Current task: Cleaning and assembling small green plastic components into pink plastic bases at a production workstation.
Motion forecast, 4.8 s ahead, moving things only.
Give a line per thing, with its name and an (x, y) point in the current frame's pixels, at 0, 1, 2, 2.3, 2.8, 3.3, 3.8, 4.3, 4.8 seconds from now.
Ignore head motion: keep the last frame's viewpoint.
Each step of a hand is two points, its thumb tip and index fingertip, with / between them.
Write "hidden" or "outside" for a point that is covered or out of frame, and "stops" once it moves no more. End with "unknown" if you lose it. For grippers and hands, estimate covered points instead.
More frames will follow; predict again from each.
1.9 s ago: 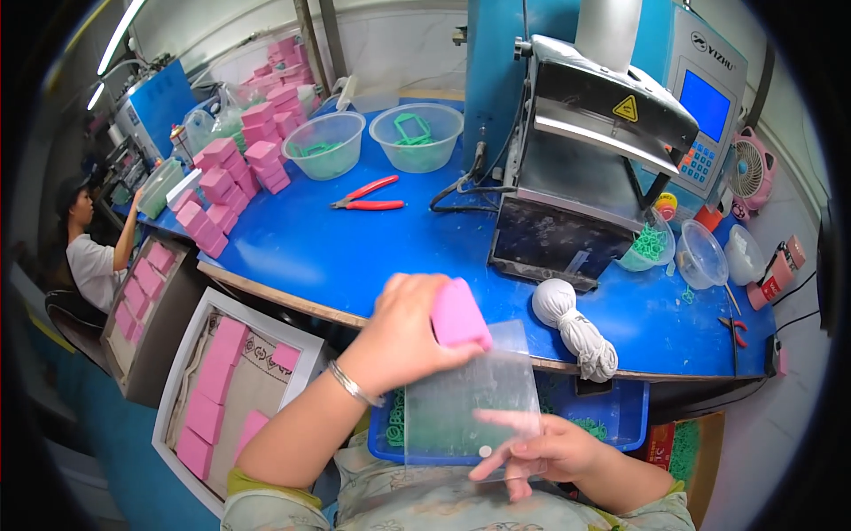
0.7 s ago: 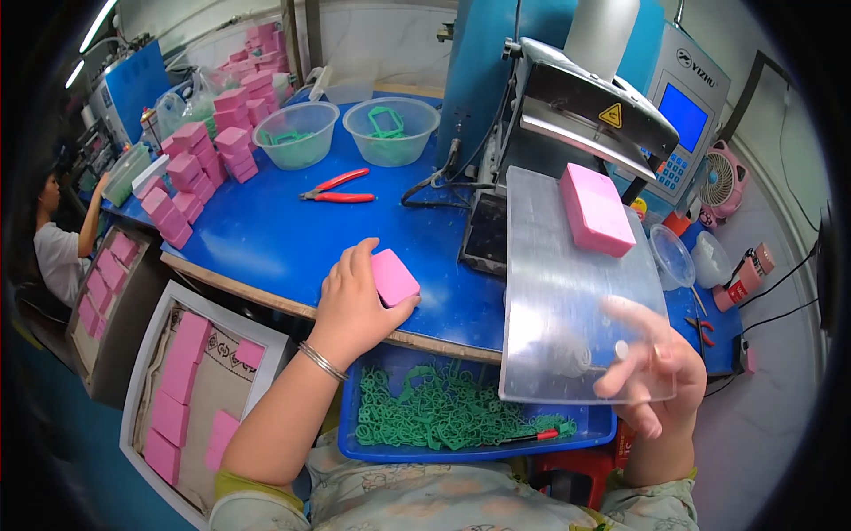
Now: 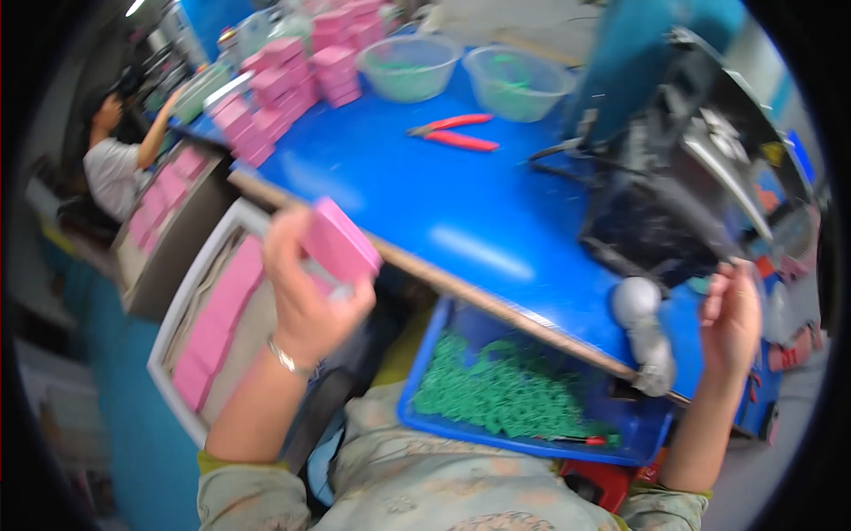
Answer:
clear plastic plate: (705, 212) (685, 177) (681, 192) stops
pink rubber mold block: (342, 242) (272, 357) (258, 388) stops
pink rubber mold with yellow cavity: (265, 386) (265, 386) (487, 387) (493, 389) (511, 370) (504, 393) (447, 368) (468, 403) (479, 413)
small green molded piece: hidden hidden (493, 396) (493, 393) (492, 369) (462, 349) (430, 328) (467, 374) (489, 389)
left hand: (359, 267)/(306, 213) (282, 365)/(259, 347) (492, 408)/(493, 337) (488, 399)/(489, 341) (478, 398)/(496, 323) (522, 436)/(510, 355) (379, 291)/(448, 338) (438, 323)/(492, 381) (454, 342)/(502, 348)
right hand: (745, 268)/(724, 263) (738, 254)/(722, 249) (506, 393)/(505, 373) (542, 369)/(529, 368) (577, 352)/(538, 349) (547, 373)/(529, 388) (468, 440)/(488, 433) (501, 458)/(532, 391) (469, 433)/(472, 369)

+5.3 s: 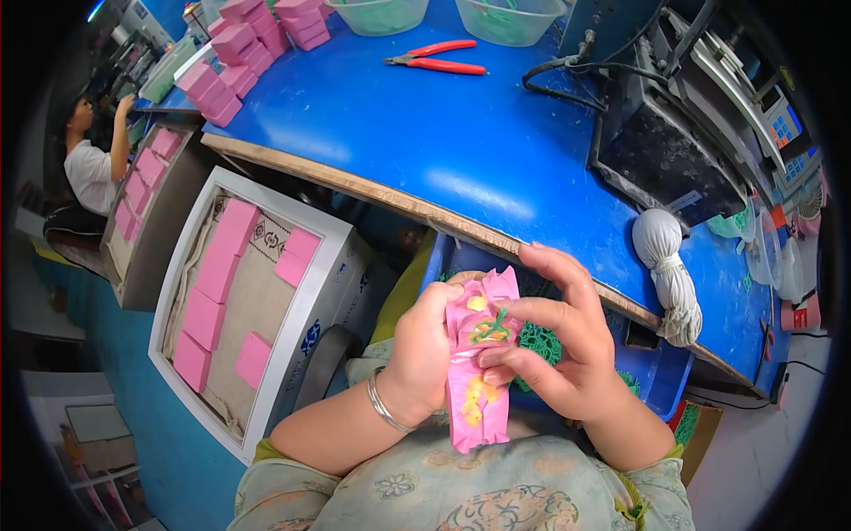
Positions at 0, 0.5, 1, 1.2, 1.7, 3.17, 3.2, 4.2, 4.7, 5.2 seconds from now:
pink rubber mold with yellow cavity: (480, 358) (478, 350) (492, 348) (497, 364) (504, 353) (534, 342) (537, 341) (535, 219) stops
small green molded piece: (492, 328) (484, 317) hidden hidden hidden (545, 335) (547, 334) (588, 292) (557, 324) (554, 327)
left hand: (452, 283)/(496, 285) (452, 274)/(518, 296) (446, 271)/(505, 277) (470, 277)/(506, 280) (528, 372)/(513, 280) (455, 228)/(562, 283) (459, 223)/(567, 282) (590, 319)/(565, 234) (548, 329)/(556, 315) (555, 339)/(553, 314)
right hand: (499, 361)/(509, 304) (528, 316)/(516, 326) (507, 328)/(511, 316) (502, 331)/(511, 324) (520, 342)/(525, 327) (552, 366)/(574, 347) (552, 368)/(576, 347) (637, 292)/(633, 295) (573, 326)/(585, 314) (567, 335)/(574, 324)

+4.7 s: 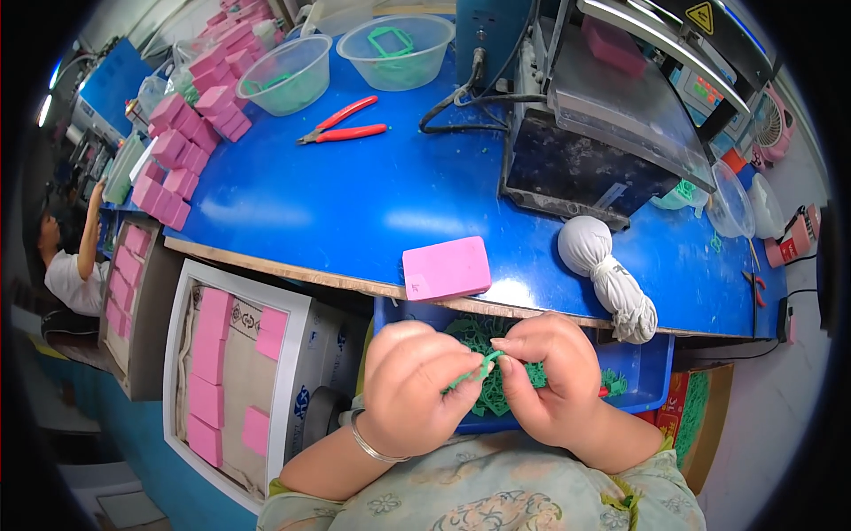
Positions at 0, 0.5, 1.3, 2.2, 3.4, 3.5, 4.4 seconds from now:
small green molded piece: (481, 364) (479, 368) (490, 358) (454, 359) (487, 358) stops
black-handled soldering iron: (754, 300) (754, 300) (754, 300) (754, 300) (614, 411) (588, 426) (559, 438)
left hand: (478, 368)/(474, 358) (486, 376)/(475, 356) (479, 374)/(473, 350) (455, 367)/(448, 356) (479, 375)/(478, 355) (477, 377)/(474, 354) (474, 386)/(471, 361)
right hand: (501, 361)/(506, 350) (493, 372)/(498, 361) (491, 382)/(505, 365) (685, 302)/(698, 295) (582, 492)/(599, 458) (567, 491)/(576, 461) (545, 496)/(560, 459)

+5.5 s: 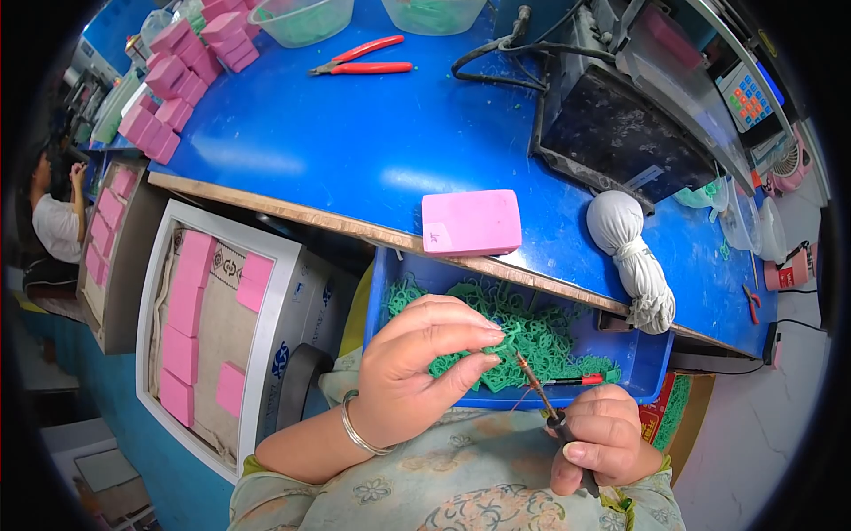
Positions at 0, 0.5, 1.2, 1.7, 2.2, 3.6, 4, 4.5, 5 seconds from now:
small green molded piece: (507, 337) (505, 340) (505, 342) (515, 362) (517, 373) (514, 384) (520, 382) (524, 376) (524, 355)
black-handled soldering iron: hidden hidden (624, 417) (573, 334) (584, 336) (601, 352) (601, 348) (596, 345) (580, 332)
left hand: (489, 359)/(495, 336) (485, 361)/(493, 336) (492, 365)/(495, 339) (501, 380)/(510, 352) (492, 380)/(503, 352) (488, 366)/(500, 348) (488, 372)/(499, 355) (491, 377)/(499, 356) (495, 386)/(509, 355)

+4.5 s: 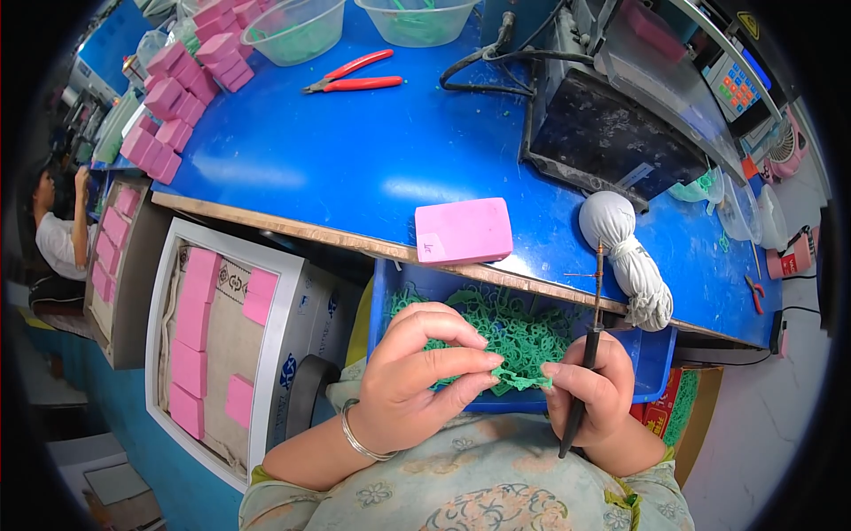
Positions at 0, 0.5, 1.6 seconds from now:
small green molded piece: (521, 378) (520, 358) (507, 357)
black-handled soldering iron: (592, 345) (575, 333) (551, 432)
right hand: (533, 382)/(544, 367) (532, 371)/(541, 356) (542, 489)/(563, 453)

